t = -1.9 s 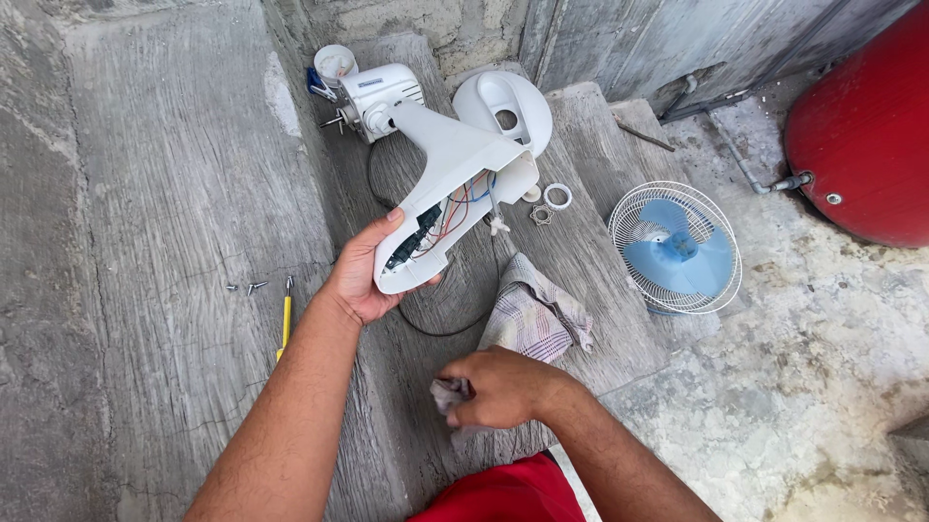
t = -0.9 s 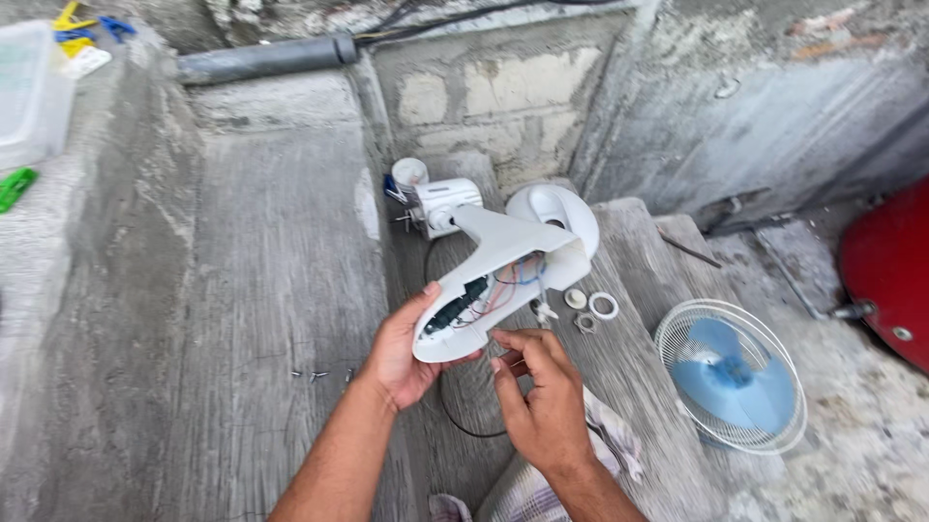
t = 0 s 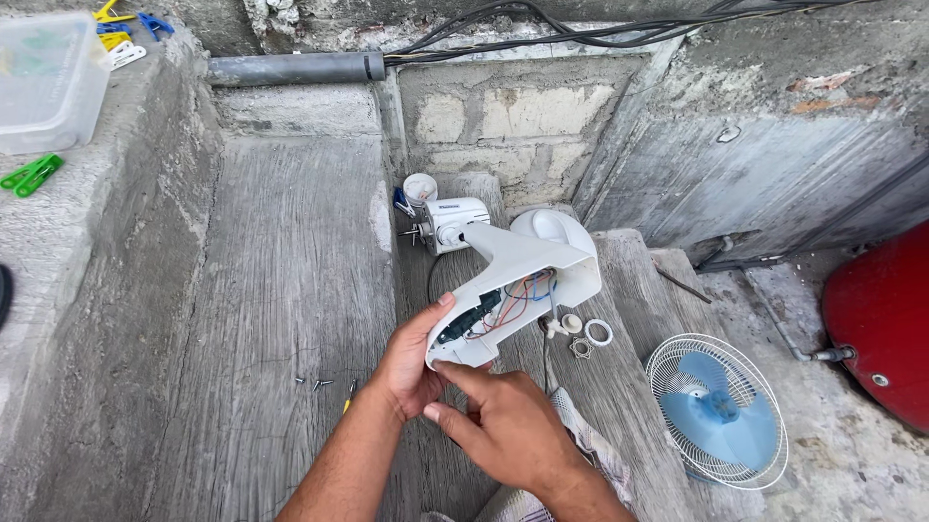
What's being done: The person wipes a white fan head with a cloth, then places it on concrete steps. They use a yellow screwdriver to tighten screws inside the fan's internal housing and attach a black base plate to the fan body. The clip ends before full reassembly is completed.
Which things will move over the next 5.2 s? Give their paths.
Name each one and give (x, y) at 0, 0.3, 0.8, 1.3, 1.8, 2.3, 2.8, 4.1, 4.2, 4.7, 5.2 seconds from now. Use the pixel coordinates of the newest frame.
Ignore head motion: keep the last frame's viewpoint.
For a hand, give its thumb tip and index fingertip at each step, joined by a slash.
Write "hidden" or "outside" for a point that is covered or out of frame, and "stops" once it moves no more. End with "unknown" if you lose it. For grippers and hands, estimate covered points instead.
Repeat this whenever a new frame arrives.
white fan body with motor: (511, 265) (510, 269) (510, 267) (500, 269) (499, 275) (506, 288) stops
yellow screwdriver: (348, 400) (348, 400) (348, 400) (348, 400) outside (565, 423) (516, 521) (357, 361) (348, 359) (602, 361) (548, 338)
left hand: (446, 297)/(481, 314) (438, 296)/(478, 306) (437, 294)/(475, 305) (443, 273)/(475, 291) (437, 293)/(466, 294) (443, 315)/(469, 318) (445, 328)/(469, 327) (452, 334)/(464, 329) (447, 339)/(461, 323) (450, 334)/(475, 336) (443, 332)/(470, 329)
right hand: (436, 409)/(451, 363) (488, 347)/(515, 305) (456, 333)/(500, 295) (390, 498)/(388, 482) outside/(403, 505) (571, 426)/(576, 407) outside/(527, 519) (338, 388)/(365, 366) (324, 383)/(344, 361) (601, 349)/(599, 339) (532, 350)/(546, 331)

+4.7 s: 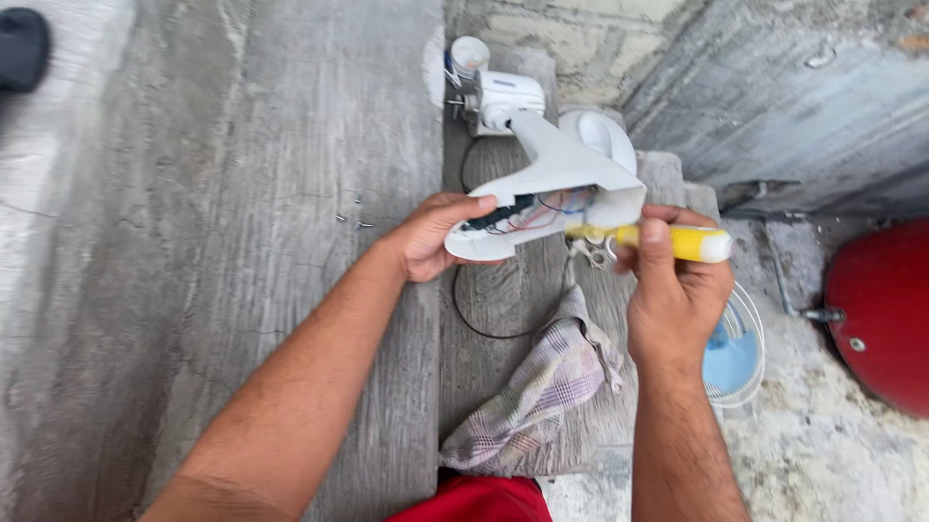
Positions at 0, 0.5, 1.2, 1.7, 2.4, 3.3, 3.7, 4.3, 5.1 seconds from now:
yellow screwdriver: (647, 238) (594, 213) (601, 207) (605, 203) (633, 258) (534, 271) (526, 264) (522, 273) (565, 286)
right hand: (650, 226)/(648, 219) (575, 221)/(593, 204) (582, 213)/(601, 195) (593, 199)/(606, 188) (629, 251)/(650, 241) (534, 281)/(547, 263) (517, 277)/(532, 257) (515, 282)/(530, 265) (572, 284)/(580, 270)

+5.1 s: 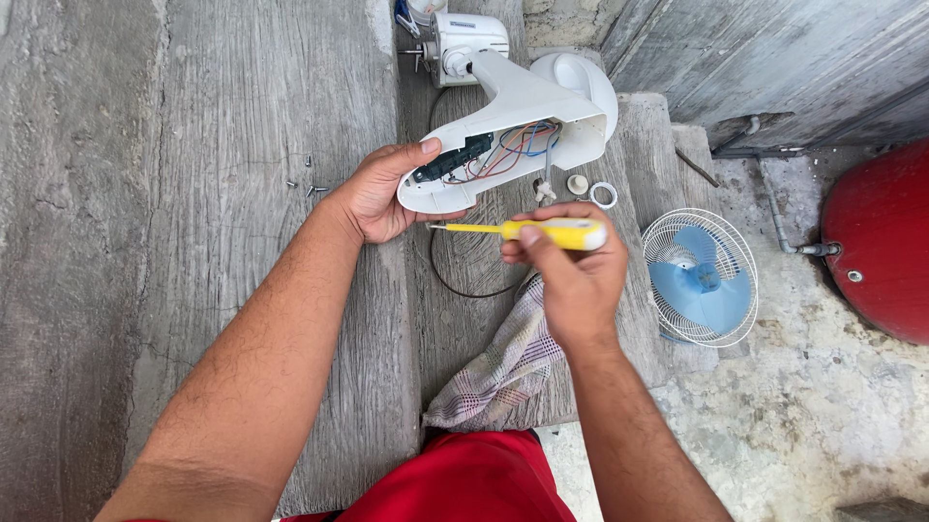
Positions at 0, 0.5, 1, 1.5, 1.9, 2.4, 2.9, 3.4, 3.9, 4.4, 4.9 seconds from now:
white fan body with motor: (511, 107) (507, 108) (512, 109) (511, 106) (513, 113) (511, 111) (508, 113) (509, 115) (526, 117) (525, 114) (520, 136)
checkered cloth: (511, 360) (511, 360) (511, 360) (511, 360) (511, 360) (511, 360) (511, 360) (511, 360) (511, 360) (511, 360) (555, 315)
yellow screwdriver: (523, 231) (517, 276) (513, 262) (489, 239) (501, 221) (517, 223) (497, 230) (548, 289) (608, 300) (562, 302) (591, 260)
left hand: (430, 142)/(462, 155) (430, 143)/(462, 153) (435, 143)/(466, 154) (434, 142)/(464, 154) (436, 146)/(467, 161) (436, 146)/(467, 160) (431, 147)/(463, 159) (433, 146)/(466, 160) (450, 144)/(477, 158) (449, 145)/(478, 159) (458, 167)/(474, 178)
right hand: (530, 228)/(539, 212) (518, 263)/(524, 263) (508, 250)/(519, 245) (477, 246)/(497, 233) (491, 226)/(512, 212) (540, 214)/(546, 208) (482, 233)/(509, 217) (541, 283)/(555, 276) (624, 310)/(610, 307) (573, 315)/(566, 312) (569, 257)/(580, 271)

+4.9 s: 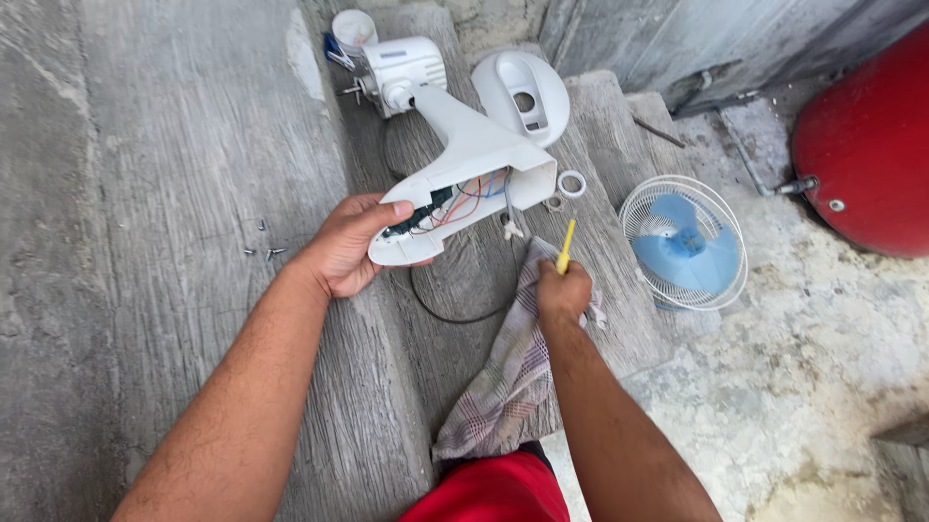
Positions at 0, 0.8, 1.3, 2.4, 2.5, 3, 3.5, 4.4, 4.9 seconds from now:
white fan body with motor: (463, 157) (401, 168) (412, 162) (416, 179) stops
checkered cloth: (511, 362) outside outside outside outside (532, 431) (570, 429) (540, 472) (368, 498)
yellow screwdriver: (565, 255) (575, 271) (576, 270) (583, 304) (586, 303) (590, 295) (598, 333) (561, 345) (537, 345)
left hand: (405, 203)/(426, 207) (305, 189)/(314, 176) (324, 217)/(332, 178) (544, 334)/(540, 313) (549, 325)/(557, 321) (513, 291)/(525, 293) (526, 272)/(539, 271) (539, 321)/(529, 251) (451, 280)/(447, 273)
right hand: (542, 256)/(557, 267) (544, 282)/(550, 287) (542, 284)/(551, 274) (552, 316)/(546, 318) (558, 316)/(556, 315) (576, 318)/(577, 319) (597, 349)/(592, 335) (547, 314)/(535, 325) (514, 280)/(511, 273)

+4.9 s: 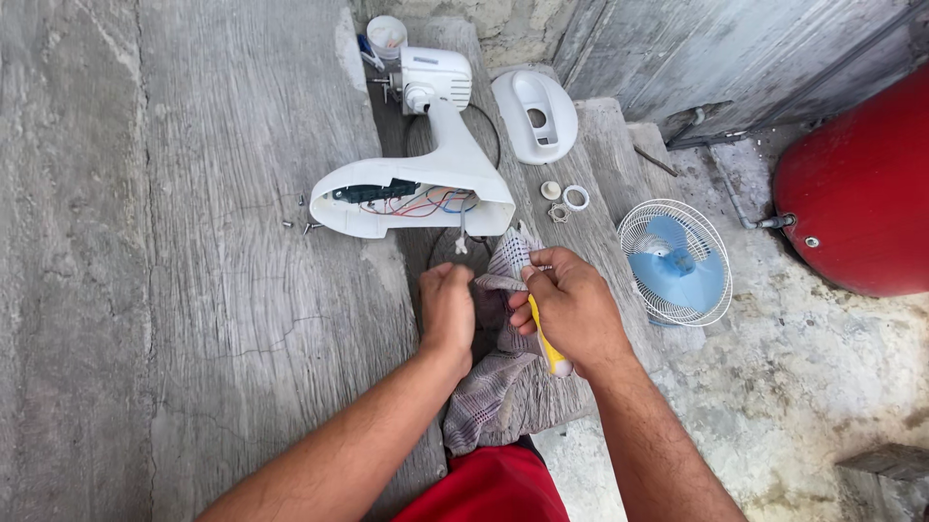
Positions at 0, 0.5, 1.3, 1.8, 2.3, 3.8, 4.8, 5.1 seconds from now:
checkered cloth: (496, 348) (486, 338) (489, 322) (485, 327) (487, 339) (482, 311) (486, 308) (492, 306)
yellow screwdriver: (544, 334) (529, 316) (530, 290) (519, 282) (515, 259) (543, 358) (510, 241) (507, 244)
left hand: (462, 272)/(457, 266) (473, 214)/(471, 205) (496, 230)/(484, 212) (503, 230)/(499, 222) (501, 228)/(505, 231) (494, 228)/(487, 215) (497, 229)/(490, 217) (497, 231)/(492, 221)
right hand: (528, 270)/(523, 265) (512, 250)/(518, 240) (509, 241)/(513, 238) (508, 238)/(514, 239) (512, 219)/(512, 220) (503, 286)/(508, 267) (511, 263)/(519, 259) (501, 241)/(504, 241)

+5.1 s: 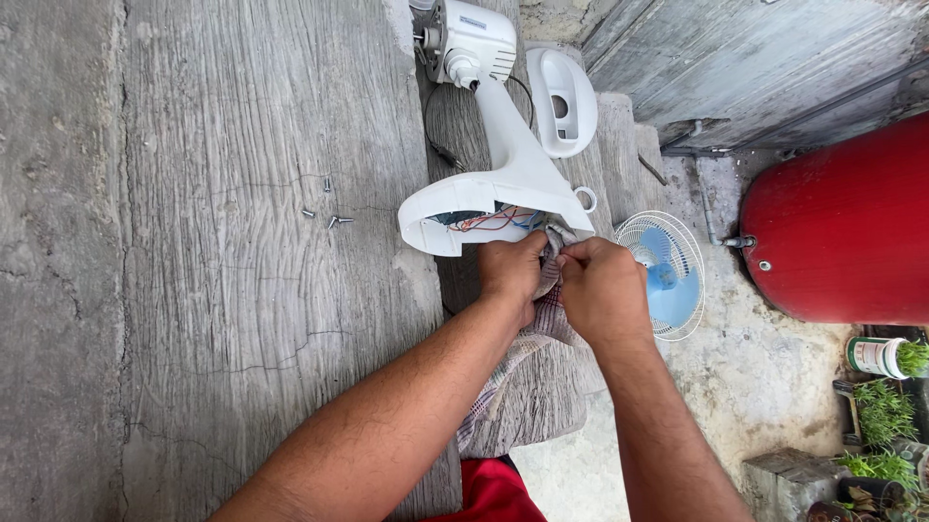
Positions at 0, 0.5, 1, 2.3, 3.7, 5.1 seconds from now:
yellow screwdriver: (570, 259) (567, 263) (569, 264) (621, 353) hidden hidden
right hand: (563, 255)/(563, 254) (563, 273)/(567, 270) (565, 271)/(571, 273) (633, 369)/(601, 312) (573, 264)/(580, 270) (606, 284)/(606, 257)

